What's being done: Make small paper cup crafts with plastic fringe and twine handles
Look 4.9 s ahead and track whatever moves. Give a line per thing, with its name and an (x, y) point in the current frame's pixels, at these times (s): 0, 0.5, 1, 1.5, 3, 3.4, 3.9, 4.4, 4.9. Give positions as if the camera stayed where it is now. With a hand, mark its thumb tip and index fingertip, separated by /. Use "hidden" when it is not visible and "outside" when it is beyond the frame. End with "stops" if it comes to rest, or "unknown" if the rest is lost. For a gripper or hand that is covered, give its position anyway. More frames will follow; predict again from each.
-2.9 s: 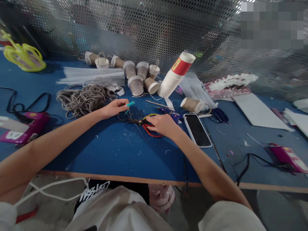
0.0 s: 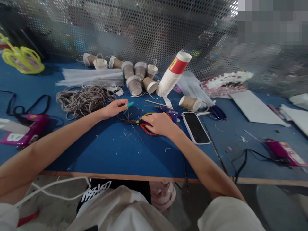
red and yellow handled scissors: (142, 123) (140, 124) (139, 123) (138, 123) (158, 122) (149, 123) (146, 118) stops
short thin piece of twine: (126, 116) (124, 117) (124, 116) (124, 116) (136, 104) (136, 104) (134, 103) stops
left hand: (133, 106)/(124, 109) (132, 107)/(124, 110) (132, 107)/(124, 109) (132, 105)/(124, 109) (132, 96)/(131, 101) (132, 97)/(131, 102) (131, 97)/(129, 103) (130, 99)/(128, 103) (130, 99)/(129, 104)
right hand: (145, 124)/(144, 122) (142, 125)/(139, 121) (143, 124)/(140, 120) (142, 124)/(138, 121) (156, 107)/(154, 126) (149, 108)/(148, 125) (146, 106)/(146, 119) stops

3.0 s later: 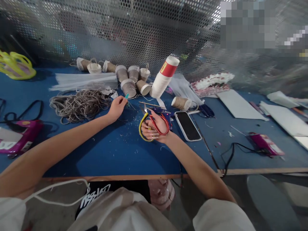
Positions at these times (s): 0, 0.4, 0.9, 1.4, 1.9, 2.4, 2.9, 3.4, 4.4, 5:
red and yellow handled scissors: (152, 122) (144, 123) (141, 119) (141, 119) (142, 120) (143, 120) (144, 119) (145, 119) (145, 118) (158, 113)
left hand: (127, 99)/(126, 103) (126, 99)/(126, 104) (126, 99)/(124, 105) (125, 101)/(123, 106) (125, 102)/(124, 106) (126, 104)/(125, 108) (132, 105)/(129, 109) (132, 104)/(127, 109) (132, 105)/(127, 111) (128, 103)/(125, 108)
right hand: (150, 108)/(148, 126) (144, 109)/(143, 125) (141, 107)/(141, 120) (141, 107)/(141, 120) (139, 107)/(142, 120) (140, 106)/(142, 120) (145, 107)/(144, 118) (146, 103)/(144, 120) (147, 102)/(144, 120) (155, 97)/(155, 116)

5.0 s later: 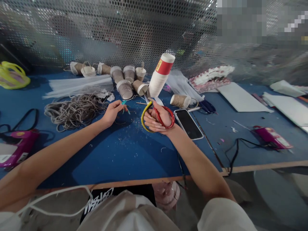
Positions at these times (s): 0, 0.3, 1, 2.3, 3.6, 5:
red and yellow handled scissors: (155, 113) (149, 117) (149, 112) (158, 108) (145, 117) (142, 123)
left hand: (124, 105)/(121, 110) (123, 95)/(122, 98) (106, 89)/(107, 78) (109, 77)/(105, 79) (122, 90)/(117, 92) (125, 117)/(121, 115)
right hand: (151, 97)/(152, 117) (143, 113)/(151, 117) (148, 110)/(150, 114) (149, 102)/(151, 110) (127, 122)/(142, 119) (129, 122)/(138, 127)

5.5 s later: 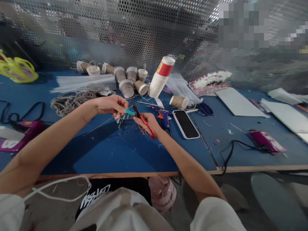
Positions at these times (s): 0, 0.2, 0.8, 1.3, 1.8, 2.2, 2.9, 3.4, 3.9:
left hand: (128, 114)/(124, 112) (128, 115)/(124, 111) (128, 115)/(124, 112) (129, 115)/(124, 112) (128, 115)/(124, 112) (128, 115)/(125, 112) (125, 105)/(121, 102) (127, 108)/(123, 105) (130, 114)/(125, 113)
right hand: (129, 118)/(136, 123) (129, 119)/(137, 123) (129, 119)/(137, 122) (129, 119)/(136, 123) (127, 120)/(138, 126) (126, 121)/(142, 127) (132, 114)/(137, 120) (133, 115)/(134, 120) (129, 120)/(136, 125)

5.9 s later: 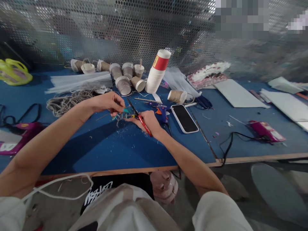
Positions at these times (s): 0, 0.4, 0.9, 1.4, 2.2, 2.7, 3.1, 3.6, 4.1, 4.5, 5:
red and yellow handled scissors: (140, 119) (142, 114) (135, 112) (124, 108) (101, 101) stops
twine-wrapped paper cup with plastic fringe: (123, 85) (123, 85) (123, 85) (123, 85) (125, 86) (128, 96) (132, 107) (143, 99) (142, 102) (130, 109) (124, 110)
long strand of grey-brown twine: (119, 118) (119, 116) (113, 112) (113, 111) (118, 111) (118, 111) (121, 109) (125, 106) (114, 97) hidden hidden
left hand: (126, 114)/(122, 112) (124, 107)/(121, 105) (103, 77)/(100, 77) (101, 70)/(99, 70) (129, 87)/(117, 80) unknown
right hand: (124, 118)/(139, 123) (127, 116)/(140, 120) (126, 108)/(137, 113) unknown

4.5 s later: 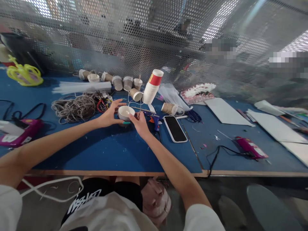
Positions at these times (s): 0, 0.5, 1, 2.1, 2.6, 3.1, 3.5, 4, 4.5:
left hand: (124, 121)/(125, 102) (116, 117)/(121, 101) unknown
right hand: (129, 113)/(138, 117) (131, 109)/(135, 119) (125, 99)/(129, 108) (128, 92)/(129, 99) (128, 92)/(129, 99) (124, 92)/(125, 100) (126, 91)/(128, 100) (129, 91)/(131, 96) (121, 91)/(123, 102)

